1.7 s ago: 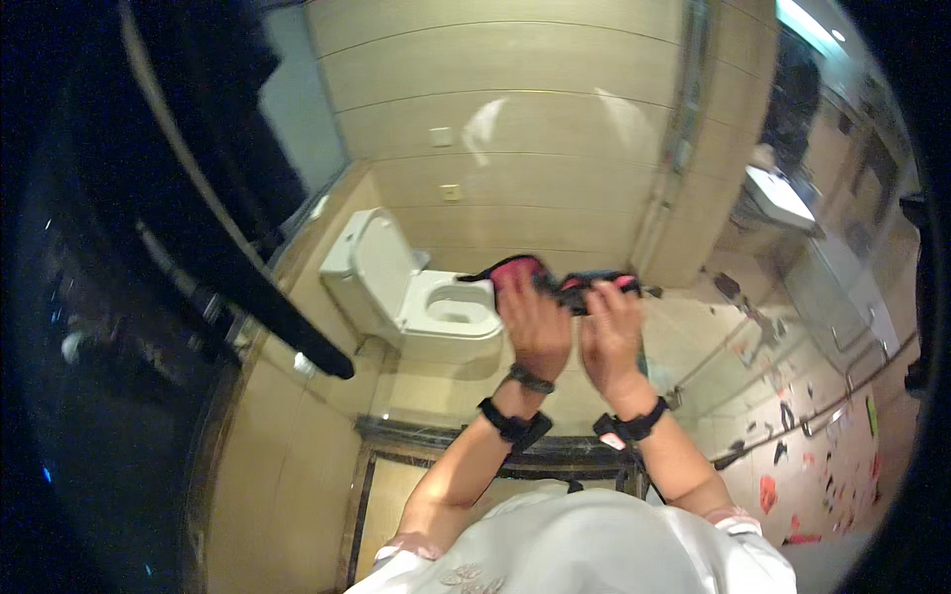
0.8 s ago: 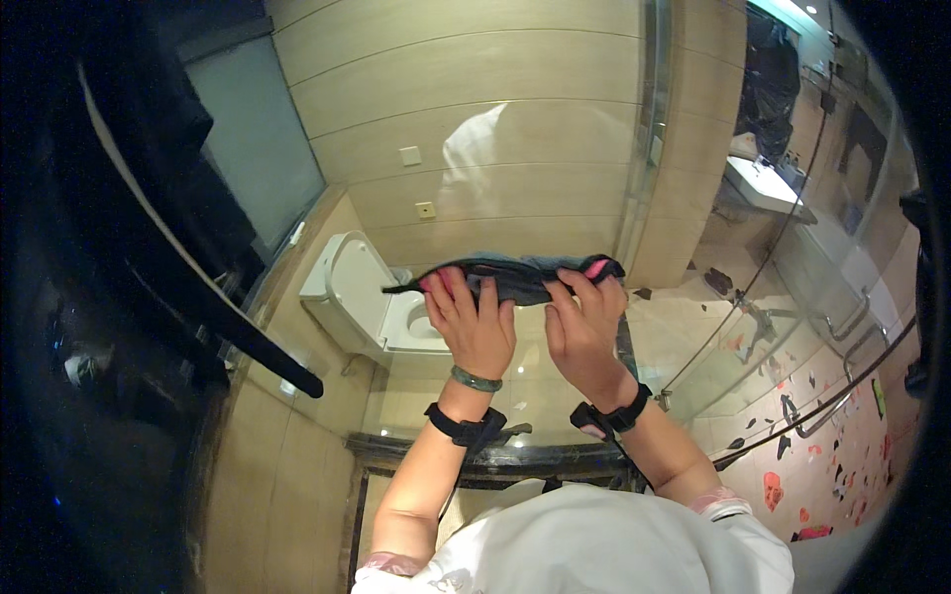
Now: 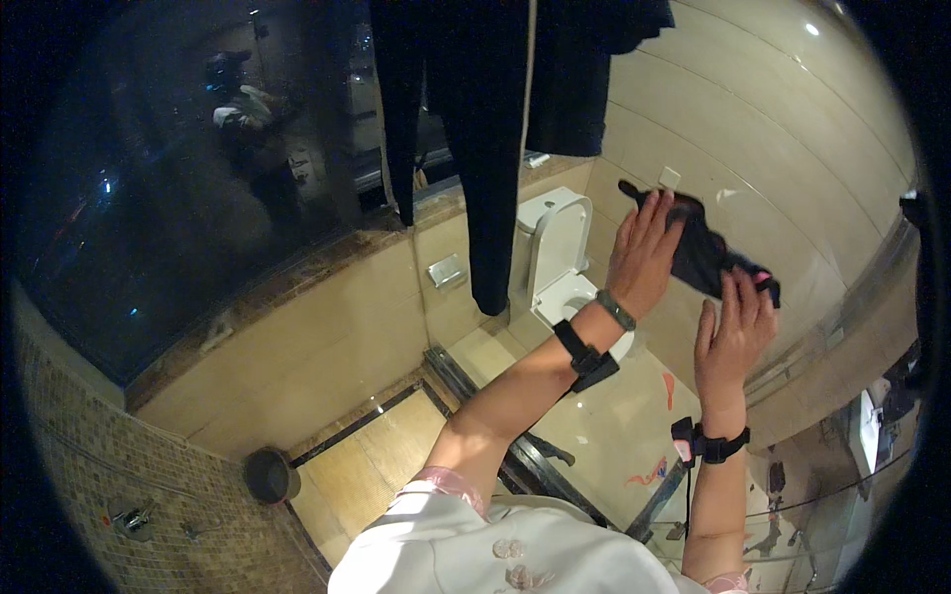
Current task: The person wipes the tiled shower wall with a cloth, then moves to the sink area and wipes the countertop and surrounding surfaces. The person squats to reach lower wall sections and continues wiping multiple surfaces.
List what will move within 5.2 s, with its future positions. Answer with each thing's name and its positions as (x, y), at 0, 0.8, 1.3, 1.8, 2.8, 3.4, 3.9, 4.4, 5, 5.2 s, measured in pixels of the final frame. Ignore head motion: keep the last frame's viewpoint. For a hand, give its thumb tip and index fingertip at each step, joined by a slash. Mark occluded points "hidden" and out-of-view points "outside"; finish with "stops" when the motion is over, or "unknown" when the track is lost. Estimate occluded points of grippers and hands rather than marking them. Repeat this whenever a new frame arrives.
gray and pink cloth: (703, 252) (653, 282) (703, 294) (687, 360) (728, 334) (859, 308) (890, 415) hidden (771, 533) (807, 519)
left hand: (665, 245)/(674, 216) (636, 298)/(641, 272) (685, 301)/(691, 273) (671, 371)/(682, 351) (711, 340)/(706, 316) (835, 316)/(869, 281) (873, 425)/(897, 406) unknown
right hand: (715, 304)/(729, 273) (653, 335)/(657, 304) (703, 353)/(720, 324) (686, 407)/(699, 384) (711, 396)/(735, 372) (846, 346)/(866, 334) (865, 440)/(879, 435) unknown

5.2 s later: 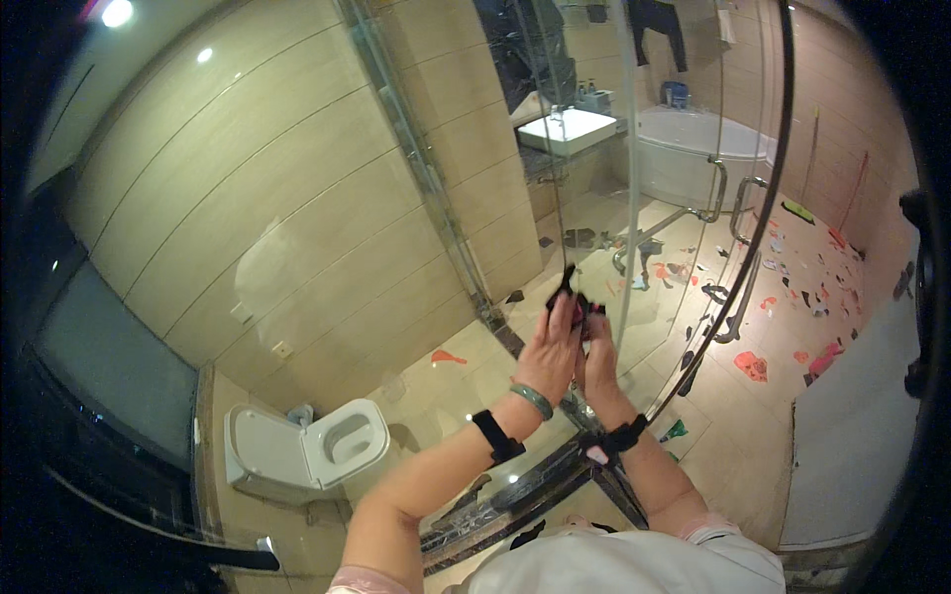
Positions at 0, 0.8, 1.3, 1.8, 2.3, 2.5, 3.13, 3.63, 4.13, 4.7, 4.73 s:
gray and pink cloth: (578, 309) (315, 438) (309, 513) (267, 523) (272, 511) (305, 516) (289, 509) (272, 498) (308, 507) (319, 527) (317, 528)
left hand: (568, 344)/(572, 309) (329, 449)/(282, 435) (317, 510)/(283, 510) (262, 527)/(236, 528) (274, 520)/(242, 513) (309, 519)/(291, 509) (297, 520)/(269, 507) (275, 506)/(239, 501) (300, 517)/(277, 509) (312, 532)/(302, 528) (308, 532)/(299, 528)
right hand: (574, 331)/(579, 317) (362, 464)/(338, 444) (338, 527)/(311, 517) (296, 540)/(265, 526) (296, 535)/(280, 508) (323, 531)/(313, 524) (309, 526)/(295, 503) (315, 518)/(295, 483) (328, 513)/(319, 494) (329, 532)/(325, 520) (327, 532)/(323, 520)

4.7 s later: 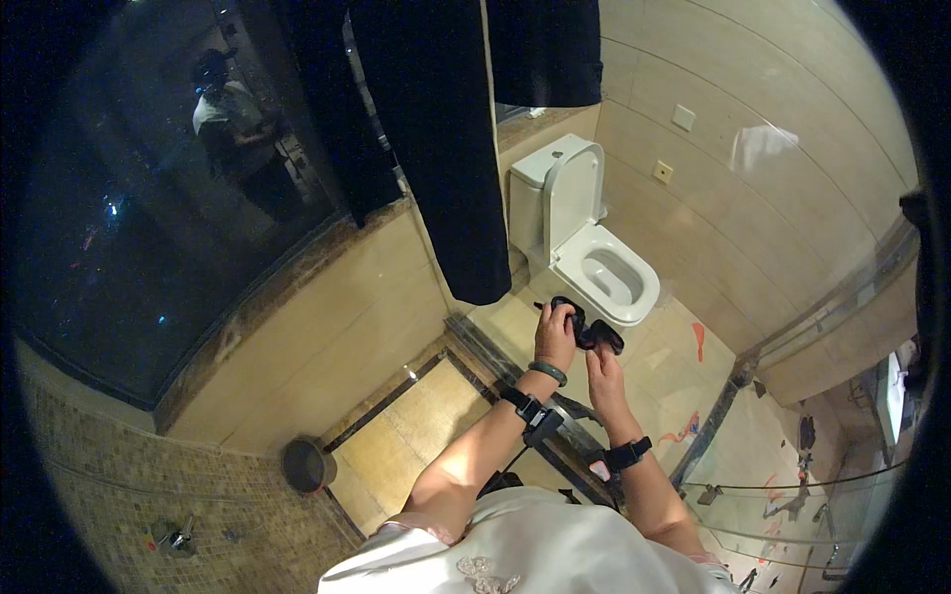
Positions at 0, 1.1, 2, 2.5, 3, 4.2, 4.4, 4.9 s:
gray and pink cloth: (585, 330) (671, 288) (660, 340) (687, 331) (695, 304) (713, 358) (665, 377) (762, 362)
left hand: (570, 317)/(573, 306) (652, 323)/(661, 282) (649, 349)/(656, 345) (672, 330)/(677, 315) (662, 295)/(669, 273) (676, 349)/(698, 339) (644, 367)/(663, 355) (732, 366)/(755, 337)
right hand: (593, 349)/(598, 333) (664, 313)/(671, 304) (658, 357)/(658, 341) (678, 360)/(685, 343) (714, 358)/(725, 328) (718, 398)/(725, 376) (667, 402)/(677, 385) (765, 444)/(799, 391)

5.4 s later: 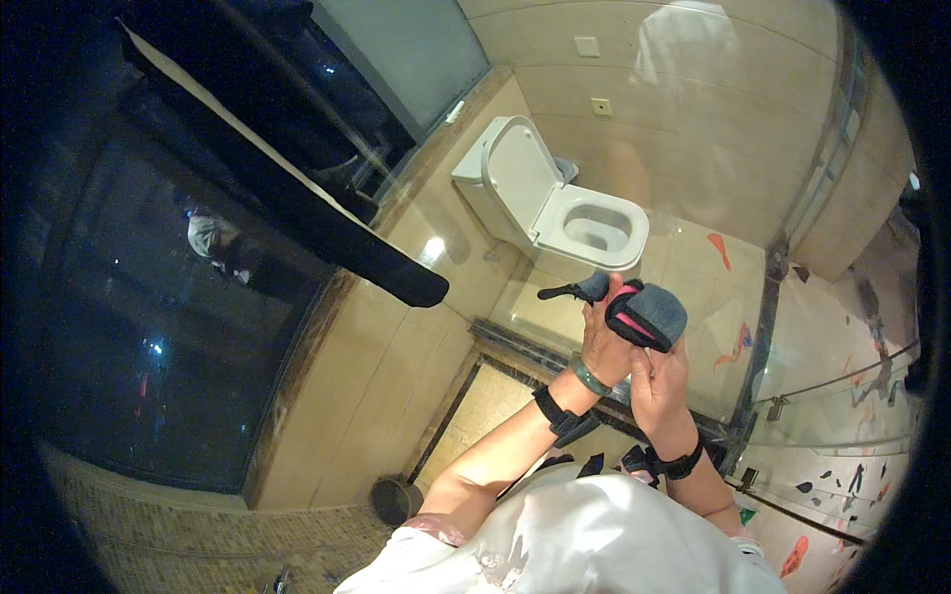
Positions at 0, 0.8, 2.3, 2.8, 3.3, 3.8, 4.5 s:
gray and pink cloth: (640, 312) (676, 321) (762, 367) (851, 368) (897, 393) (897, 404) hidden
left hand: (646, 331)/(639, 287) (664, 342)/(668, 301) (741, 391)/(765, 375) (821, 399)/(854, 378) (865, 420)/(896, 403) (872, 409)/(901, 392) unknown
right hand: (634, 348)/(634, 318) (666, 363)/(675, 325) (766, 390)/(771, 363) (855, 392)/(872, 376) (895, 429)/(905, 410) unknown

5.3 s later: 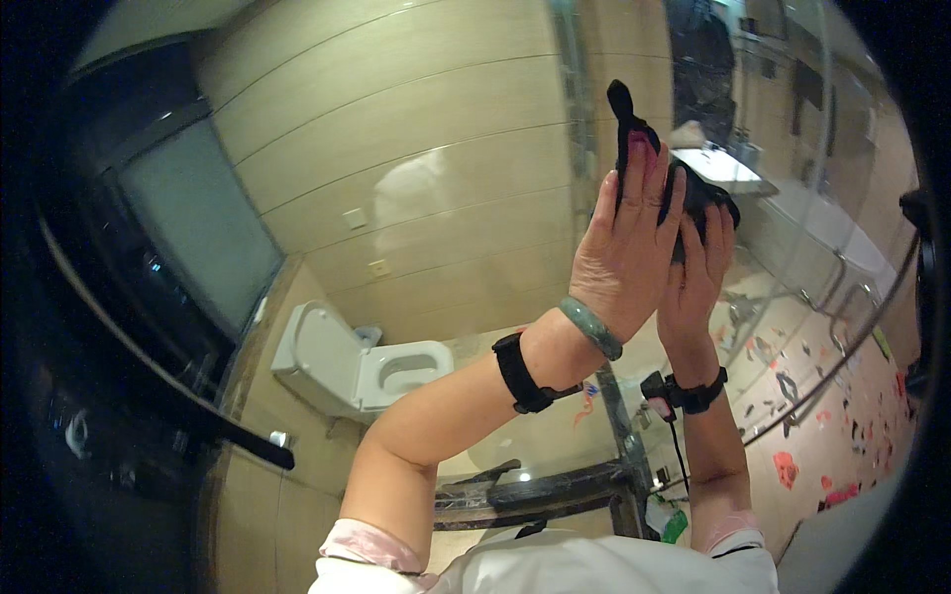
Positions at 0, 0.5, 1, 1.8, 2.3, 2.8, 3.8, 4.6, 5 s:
gray and pink cloth: (672, 186) (327, 234) (225, 312) (332, 421) (446, 441) (502, 487) (200, 549) outside outside
left hand: (663, 230)/(667, 169) (339, 266)/(297, 215) (248, 334)/(208, 312) (357, 424)/(325, 420) (473, 441)/(447, 441) (493, 480)/(494, 475) (203, 569)/(193, 561) outside outside
right hand: (677, 249)/(682, 210) (371, 290)/(335, 259) (246, 349)/(227, 333) (364, 440)/(344, 427) (466, 454)/(452, 445) (505, 480)/(505, 475) (209, 533)/(204, 535) outside outside

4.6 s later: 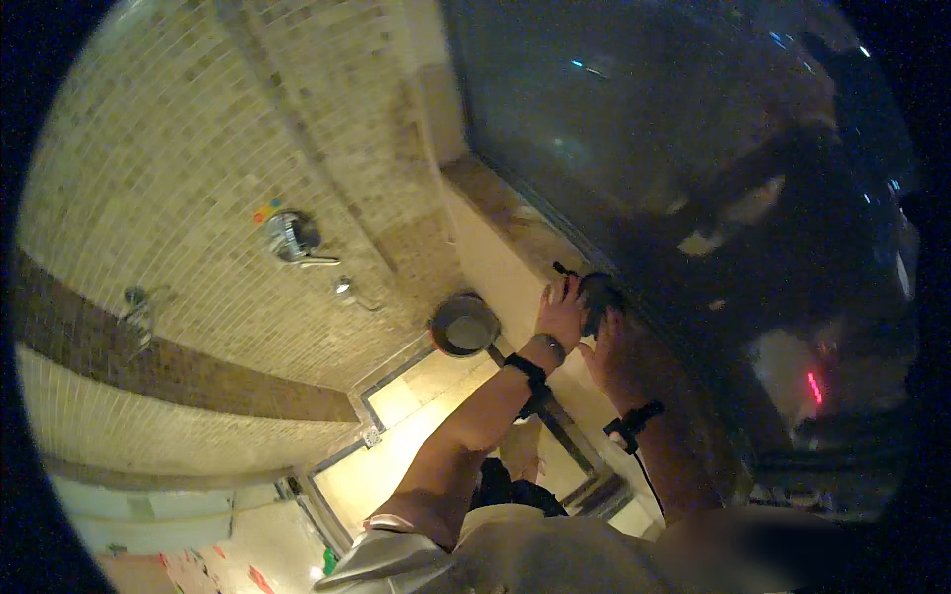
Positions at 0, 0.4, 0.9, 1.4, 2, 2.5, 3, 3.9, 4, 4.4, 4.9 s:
gray and pink cloth: (597, 297) (553, 246) (429, 421) (382, 504) (306, 535) (243, 526) (182, 495) (168, 509) (154, 503) (96, 460) (50, 386)
left hand: (585, 313)/(584, 290) (546, 263)/(548, 258) (420, 425)/(429, 426) (389, 520)/(390, 518) (320, 551)/(315, 549) (257, 551)/(253, 548) (187, 514)/(184, 508) (158, 512)/(152, 502) (147, 507)/(143, 498) (90, 468)/(90, 461) unknown
right hand: (580, 350)/(607, 310) (542, 278)/(552, 261) (440, 398)/(432, 396) (370, 488)/(372, 486) (288, 524)/(292, 517) (230, 509)/(232, 509) (173, 481)/(179, 481) (168, 499)/(169, 490) (154, 497)/(155, 488) (85, 435)/(80, 424) (46, 349)/(43, 340)

